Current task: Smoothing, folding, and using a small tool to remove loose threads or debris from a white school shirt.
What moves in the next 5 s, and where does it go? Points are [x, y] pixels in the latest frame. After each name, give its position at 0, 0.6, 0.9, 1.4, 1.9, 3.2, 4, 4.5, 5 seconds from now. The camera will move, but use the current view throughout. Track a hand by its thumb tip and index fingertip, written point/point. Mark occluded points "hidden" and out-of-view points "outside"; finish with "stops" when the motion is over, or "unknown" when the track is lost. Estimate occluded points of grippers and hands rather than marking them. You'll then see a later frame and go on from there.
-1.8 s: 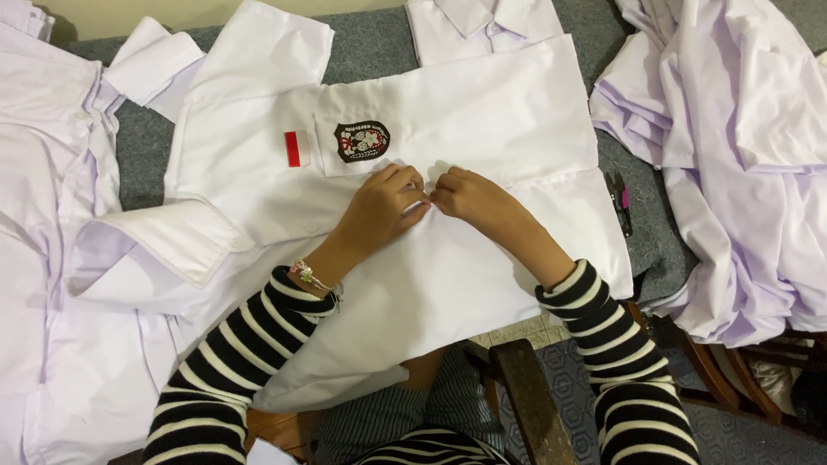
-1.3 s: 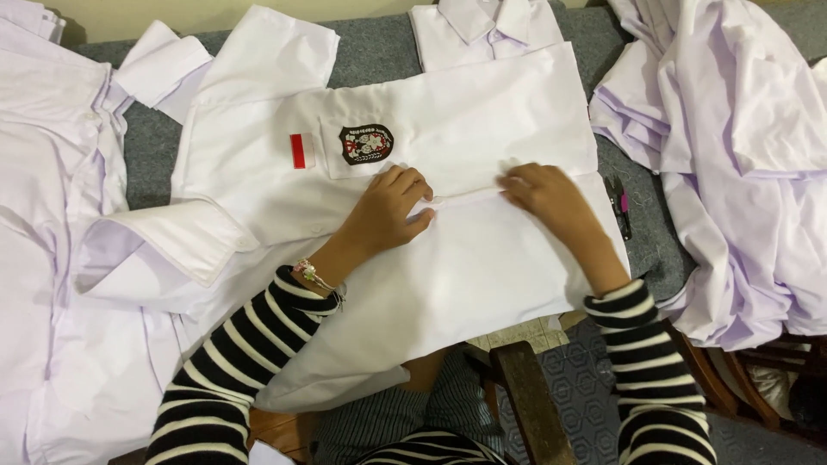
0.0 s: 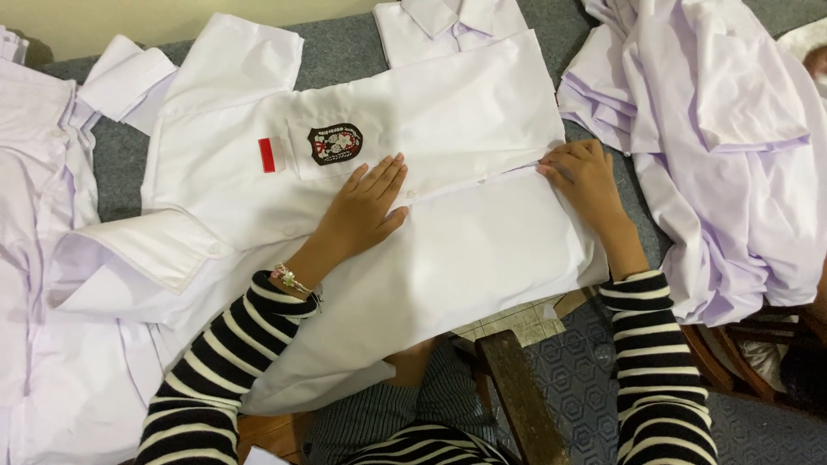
left hand: [405, 210]/[405, 170] [403, 212]/[406, 171] [421, 203]/[424, 165] [468, 177]/[470, 179] [459, 179]/[470, 174] [472, 163]/[476, 170] [474, 170]/[477, 174] [478, 185]/[480, 177] [478, 182]/[477, 178]
right hand: [538, 170]/[545, 165] [555, 164]/[564, 160] [490, 190]/[493, 186] [492, 175]/[494, 176] [484, 182]/[486, 177] stops

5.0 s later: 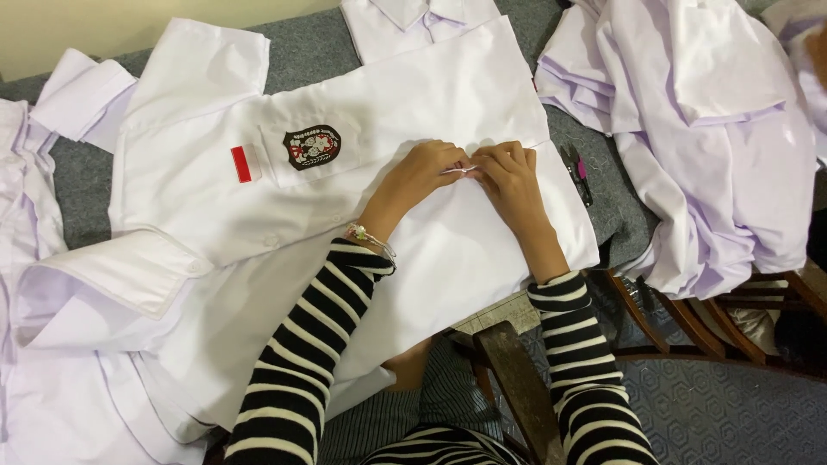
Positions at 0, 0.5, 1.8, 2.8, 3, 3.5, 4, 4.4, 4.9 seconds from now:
left hand: [462, 175]/[461, 171] [464, 175]/[462, 173] [461, 180]/[457, 169] [465, 175]/[458, 174] [464, 174]/[464, 166] [469, 182]/[476, 157] [469, 181]/[479, 160] [468, 181]/[470, 169] [467, 179]/[468, 173]
right hand: [466, 174]/[471, 166] [466, 174]/[471, 169] [470, 172]/[470, 173] [474, 178]/[474, 175] [494, 187]/[497, 163] [547, 135]/[555, 129] [540, 143]/[552, 136] [543, 150]/[549, 127] [542, 128]/[551, 132]

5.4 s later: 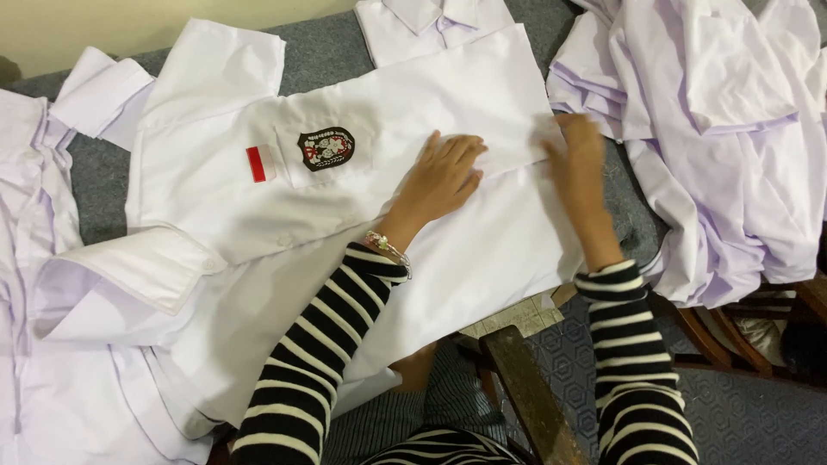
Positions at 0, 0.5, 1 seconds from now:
left hand: [479, 175]/[484, 152] [471, 172]/[472, 138] [408, 120]/[391, 89]
right hand: [544, 142]/[555, 120] [515, 163]/[529, 134] [413, 117]/[407, 86]

